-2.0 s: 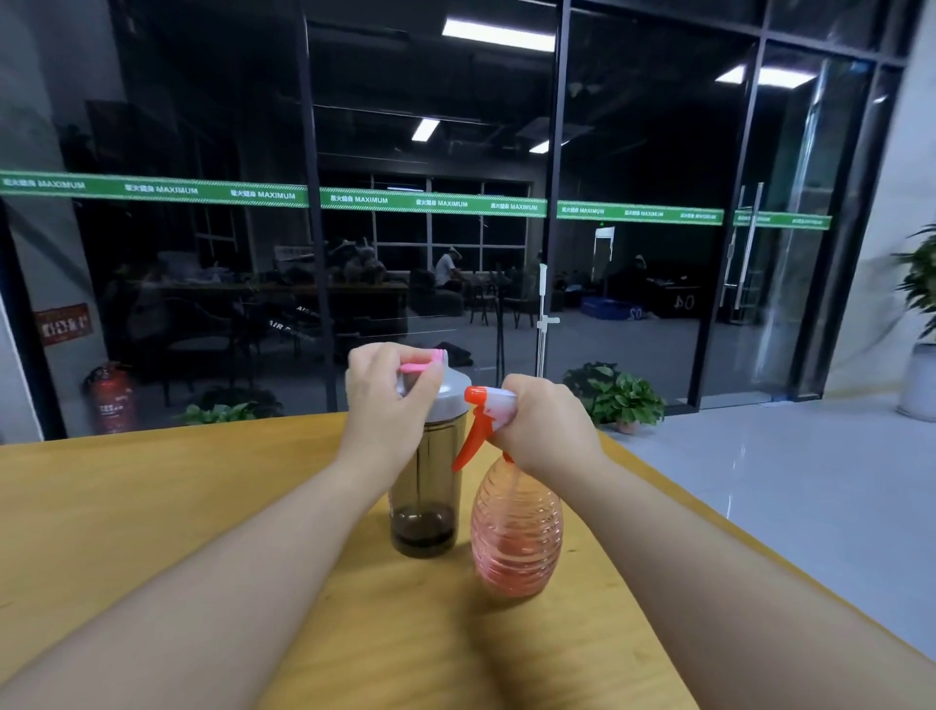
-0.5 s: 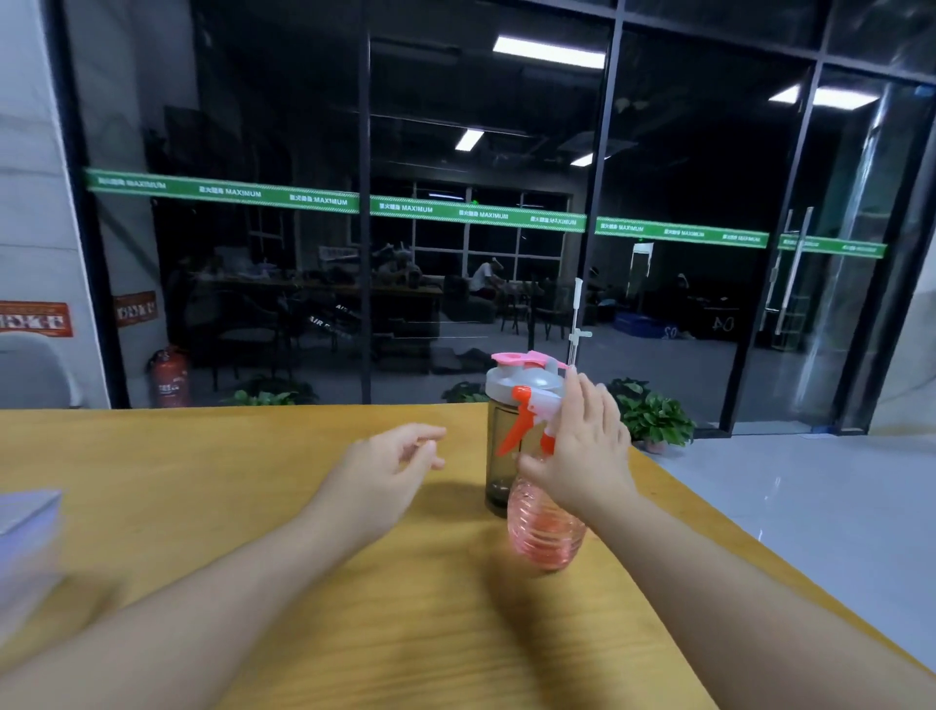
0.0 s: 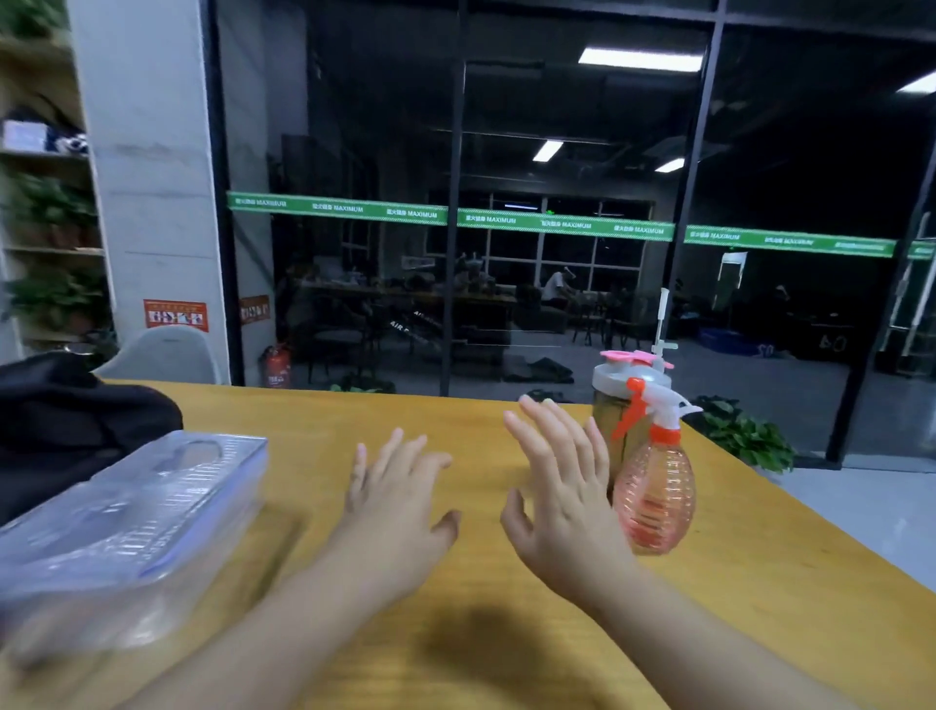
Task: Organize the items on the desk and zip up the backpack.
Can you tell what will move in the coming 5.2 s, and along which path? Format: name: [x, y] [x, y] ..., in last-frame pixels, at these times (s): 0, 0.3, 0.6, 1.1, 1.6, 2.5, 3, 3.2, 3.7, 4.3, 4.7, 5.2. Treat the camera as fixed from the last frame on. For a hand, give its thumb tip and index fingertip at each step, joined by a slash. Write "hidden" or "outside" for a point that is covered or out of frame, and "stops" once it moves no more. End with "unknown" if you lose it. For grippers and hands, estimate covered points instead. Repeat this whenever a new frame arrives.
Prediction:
clear ribbed plastic tray: [139, 495] [139, 495] [157, 481] [197, 484] [464, 417] [531, 502] [518, 509] [524, 509] [531, 518] [544, 519] [543, 510] [535, 517]
left hand: [460, 488]/[456, 432] [288, 577]/[282, 471] [169, 626]/[153, 536] [148, 623]/[239, 527] [454, 470]/[498, 440] [513, 534]/[516, 525] [508, 535]/[507, 522] [506, 538]/[515, 522] [525, 543]/[529, 519] [521, 539]/[520, 496] [515, 541]/[508, 492] [454, 514]/[447, 467]
right hand: [515, 492]/[506, 410] [388, 543]/[355, 481] [301, 575]/[283, 529] [352, 545]/[348, 516] [503, 434]/[462, 447] [542, 501]/[536, 504] [546, 527]/[538, 515] [560, 523]/[554, 517] [521, 548]/[522, 545] [554, 564]/[550, 560] [567, 554]/[558, 547] [553, 555]/[548, 546]

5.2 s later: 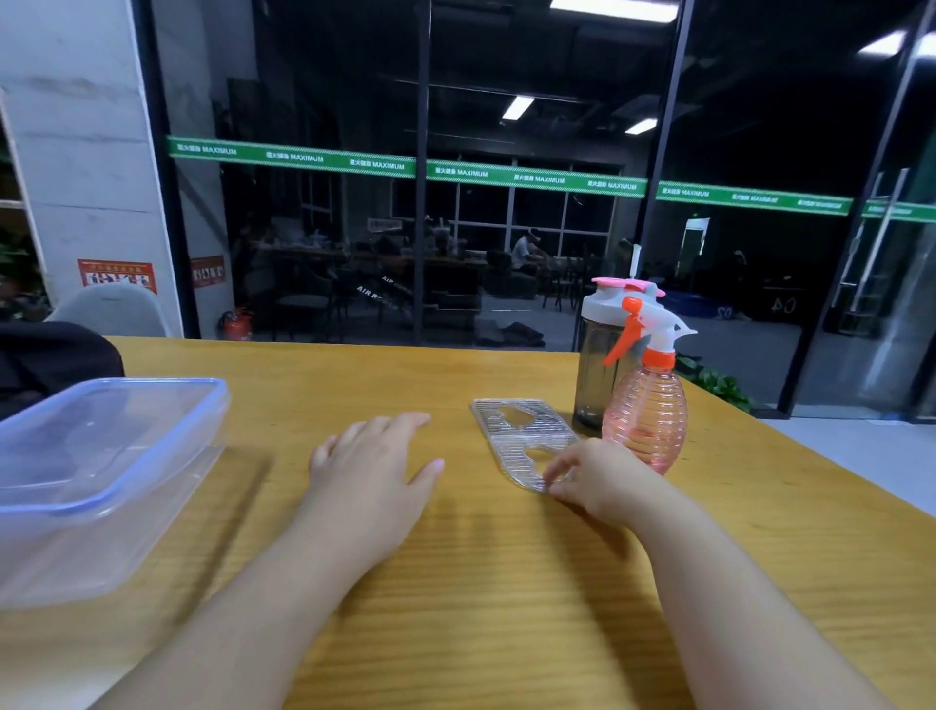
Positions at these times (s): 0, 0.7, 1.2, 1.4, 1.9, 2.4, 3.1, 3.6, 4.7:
clear food container with blue-rimmed lid: [99, 476] [55, 486] [127, 467] [242, 453] [379, 434] [382, 436] [452, 426] [435, 423] [435, 423]
black zippered bag: [47, 363] [47, 363] [47, 363] [47, 363] [47, 363] [47, 363] [47, 363] [47, 363] outside
left hand: [440, 441]/[430, 395] [249, 441]/[229, 403] [248, 430]/[284, 396] [336, 444]/[374, 414] [374, 360]/[372, 361] [309, 403]/[318, 389] [400, 428]/[422, 414] [318, 395]/[333, 386] [15, 486]/outside
right hand: [543, 485]/[537, 478] [461, 457]/[454, 435] [468, 451]/[457, 436] [468, 452]/[457, 438] [448, 443]/[432, 415] [462, 434]/[445, 401] [536, 429]/[496, 407] [474, 422]/[454, 393] [278, 483]/[268, 448]

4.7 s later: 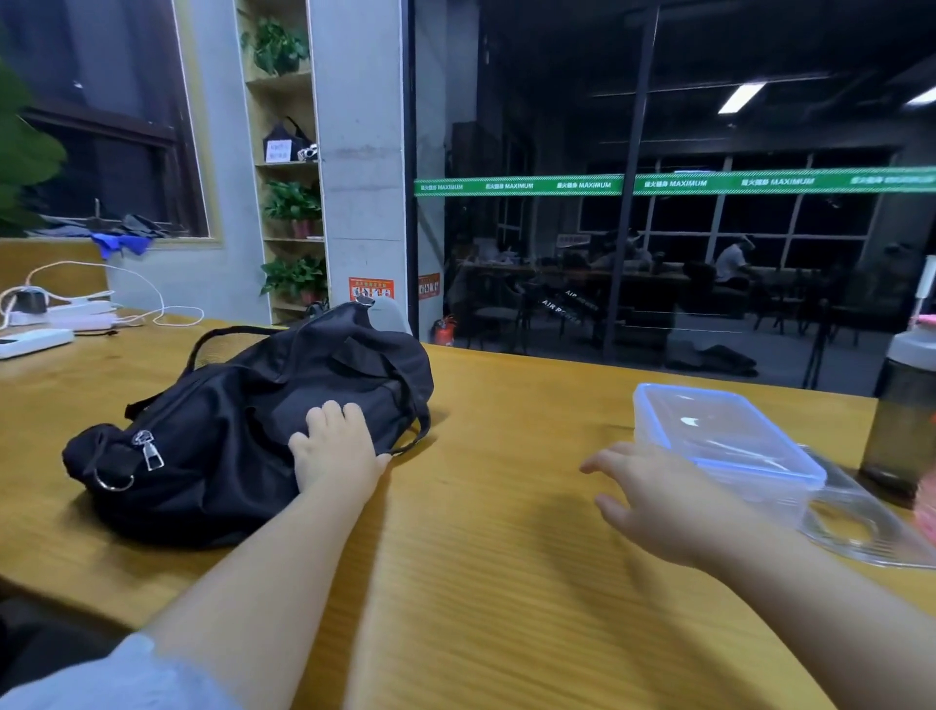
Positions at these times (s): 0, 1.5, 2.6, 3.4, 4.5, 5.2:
black zippered bag: [256, 425] [267, 431] [359, 460] [453, 408] [479, 395] [477, 406]
left hand: [393, 444]/[353, 415] [379, 412]/[381, 416] [472, 500]/[488, 497] [451, 418]/[448, 342] [555, 470]/[585, 408] [498, 399]/[498, 343]
right hand: [584, 481]/[567, 450] [585, 482]/[554, 486] [535, 404]/[510, 398] [581, 286]/[562, 275] [606, 323]/[600, 320] [505, 413]/[526, 351]

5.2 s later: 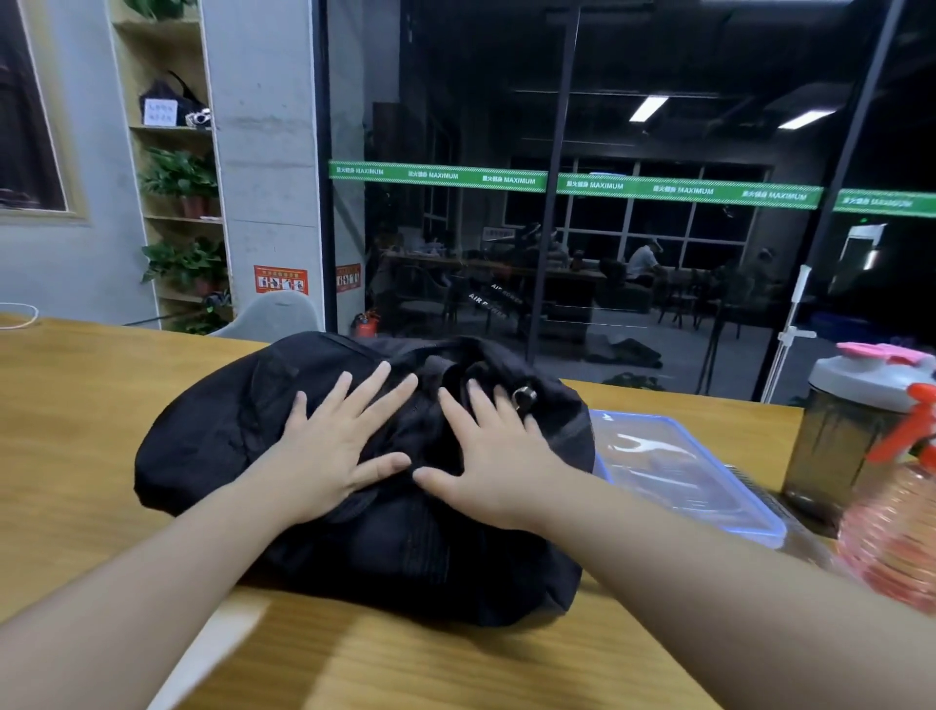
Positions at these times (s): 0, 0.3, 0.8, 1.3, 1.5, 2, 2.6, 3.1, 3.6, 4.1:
black zippered bag: [373, 476] [370, 470] [368, 475] [356, 488] stops
gray striped cloth: hidden hidden hidden hidden hidden hidden outside outside outside [839, 646]
left hand: [405, 456]/[407, 376] [405, 444]/[409, 414] [419, 472]/[402, 423] [530, 485]/[513, 410] [674, 506]/[639, 413] outside/[871, 574] outside/[919, 661] outside outside/[903, 581] [711, 549]/[738, 537]
right hand: [415, 468]/[443, 383] [405, 483]/[448, 418] [414, 486]/[460, 425] [560, 488]/[573, 377] [692, 520]/[724, 397] outside outside outside outside/[821, 552] [806, 523]/[763, 541]

